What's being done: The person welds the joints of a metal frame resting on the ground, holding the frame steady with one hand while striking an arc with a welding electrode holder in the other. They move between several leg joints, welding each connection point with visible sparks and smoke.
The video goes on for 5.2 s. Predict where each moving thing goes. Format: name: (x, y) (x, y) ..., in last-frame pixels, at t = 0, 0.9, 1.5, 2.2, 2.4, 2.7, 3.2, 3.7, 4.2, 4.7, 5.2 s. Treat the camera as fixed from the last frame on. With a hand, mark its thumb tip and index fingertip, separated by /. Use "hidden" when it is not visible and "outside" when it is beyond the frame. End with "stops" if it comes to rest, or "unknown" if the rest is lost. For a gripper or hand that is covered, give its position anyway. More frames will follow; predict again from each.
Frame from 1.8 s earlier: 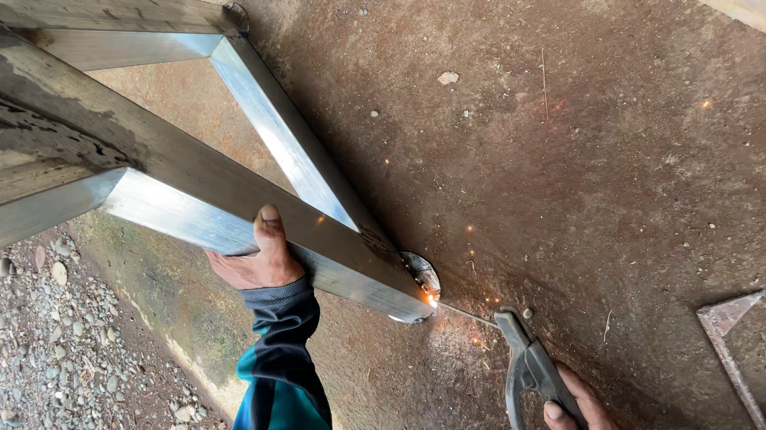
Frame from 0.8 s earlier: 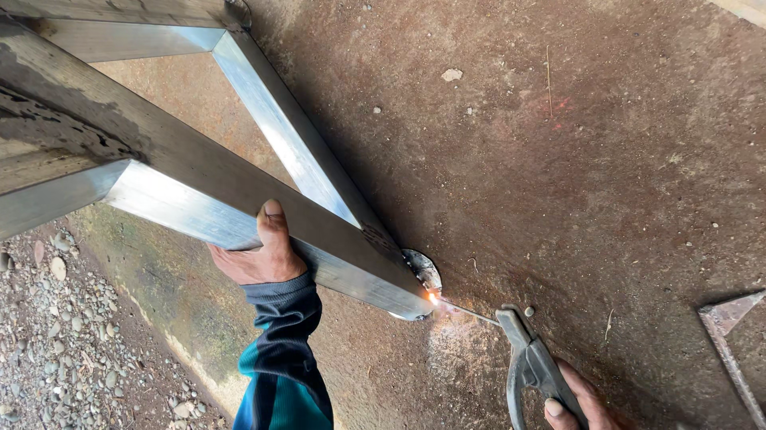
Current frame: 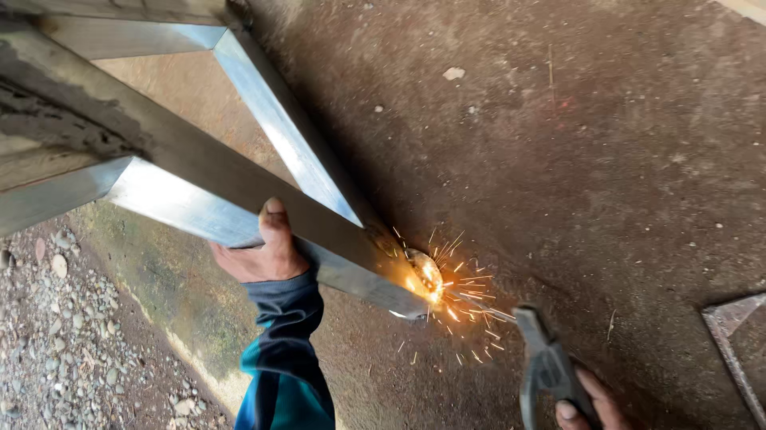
metal tube frame: (249, 191) (304, 170) (397, 164) (396, 159) (364, 161) (323, 181) (319, 197) (322, 187) (326, 185) stops
welding electrode holder with rod: (547, 362) (660, 375) outside outside (735, 399) (623, 394) (597, 368) (592, 355) (588, 350) (571, 357) (581, 353)
left hand: (270, 197)/(230, 197) (338, 155)/(244, 137) (402, 119)/(299, 105) (398, 119)/(323, 111) (375, 142)/(285, 133) (355, 161)/(276, 152) (345, 170)/(288, 166) (353, 170)/(287, 157) (357, 168)/(287, 154) stops
right hand: (561, 396)/(559, 362) (670, 390)/(654, 354) outside outside outside (714, 405)/(646, 363) (680, 386)/(615, 342) (670, 373)/(612, 328) (661, 367)/(604, 328) (638, 370)/(580, 332) (661, 364)/(593, 324)

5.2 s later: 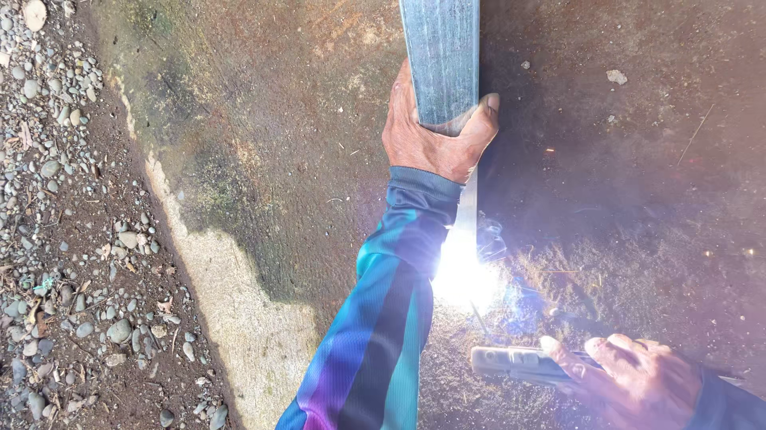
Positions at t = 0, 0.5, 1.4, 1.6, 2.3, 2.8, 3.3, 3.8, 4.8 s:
metal tube frame: (448, 102) (447, 101) (450, 101) (448, 100) (447, 101) (448, 102) (451, 103) (453, 102) (419, 98)
welding electrode holder with rod: (530, 363) (534, 366) (533, 359) (532, 361) (536, 361) (534, 359) (534, 379) (536, 376) (490, 415)
left hand: (493, 102)/(427, 50) (493, 104)/(427, 47) (494, 104)/(425, 47) (494, 104)/(427, 48) (494, 104)/(426, 46) (495, 102)/(428, 45) (495, 101)/(429, 47) (498, 102)/(429, 45) (461, 110)/(411, 75)
right hand: (587, 398)/(559, 346) (583, 404)/(557, 355) (579, 395)/(554, 344) (591, 400)/(561, 351) (582, 399)/(559, 348) (583, 395)/(555, 343) (587, 411)/(559, 363) (587, 410)/(562, 361) outside/(522, 403)

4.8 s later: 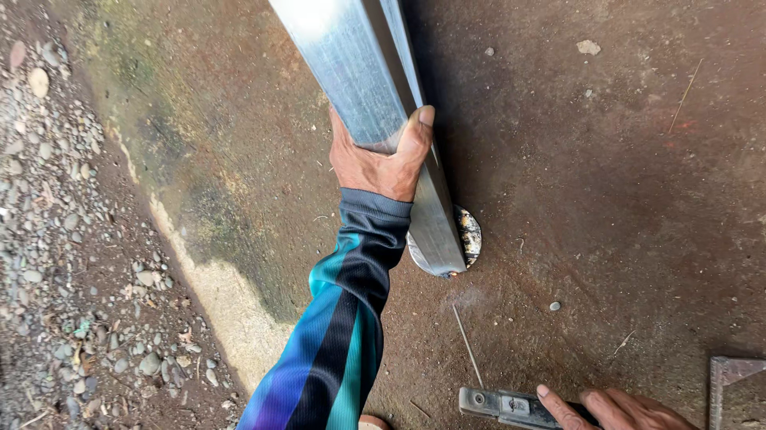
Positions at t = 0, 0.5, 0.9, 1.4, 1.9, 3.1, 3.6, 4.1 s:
metal tube frame: (381, 107) (391, 105) (442, 120) (492, 89) (504, 72) (489, 42) (487, 31) (491, 25)
welding electrode holder with rod: (521, 410) (503, 398) (571, 379) (613, 415) (464, 354) (470, 305) (472, 287) (474, 284)
left hand: (424, 113)/(370, 85) (437, 133)/(364, 78) (430, 95)/(375, 33) (497, 74)/(445, 5) (524, 84)/outside (517, 71)/outside (511, 81)/outside (514, 79)/outside
right hand: (574, 429)/(552, 395) (549, 410)/(527, 370) (630, 407)/(619, 361) (662, 426)/(660, 378) (477, 383)/(492, 338) (478, 332)/(499, 300) (482, 317)/(505, 289) (483, 314)/(507, 284)

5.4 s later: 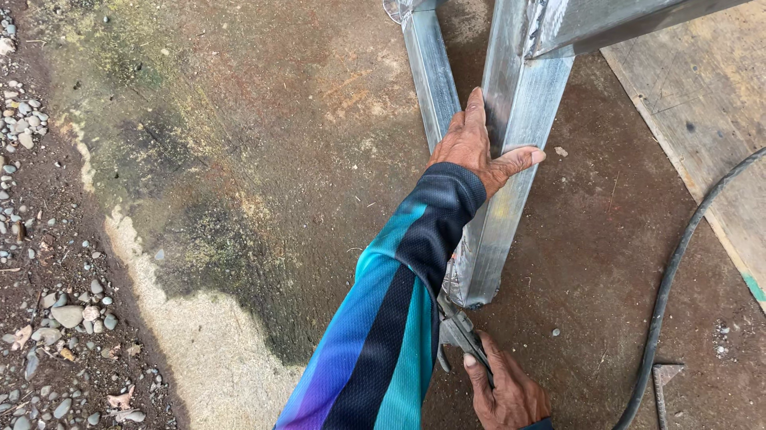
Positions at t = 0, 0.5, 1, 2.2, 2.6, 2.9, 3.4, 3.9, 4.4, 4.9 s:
welding electrode holder with rod: (461, 333) (457, 330) (458, 332) (459, 336) (462, 346) (464, 341) (462, 338) (461, 335) (459, 335) (466, 355)
right hand: (472, 358)/(484, 331) (469, 359)/(482, 328) (468, 359)/(481, 329) (465, 361)/(480, 330) (469, 369)/(481, 336) (471, 365)/(483, 335) (471, 362)/(483, 330) (470, 362)/(483, 328) (470, 363)/(481, 332) (475, 381)/(486, 344)

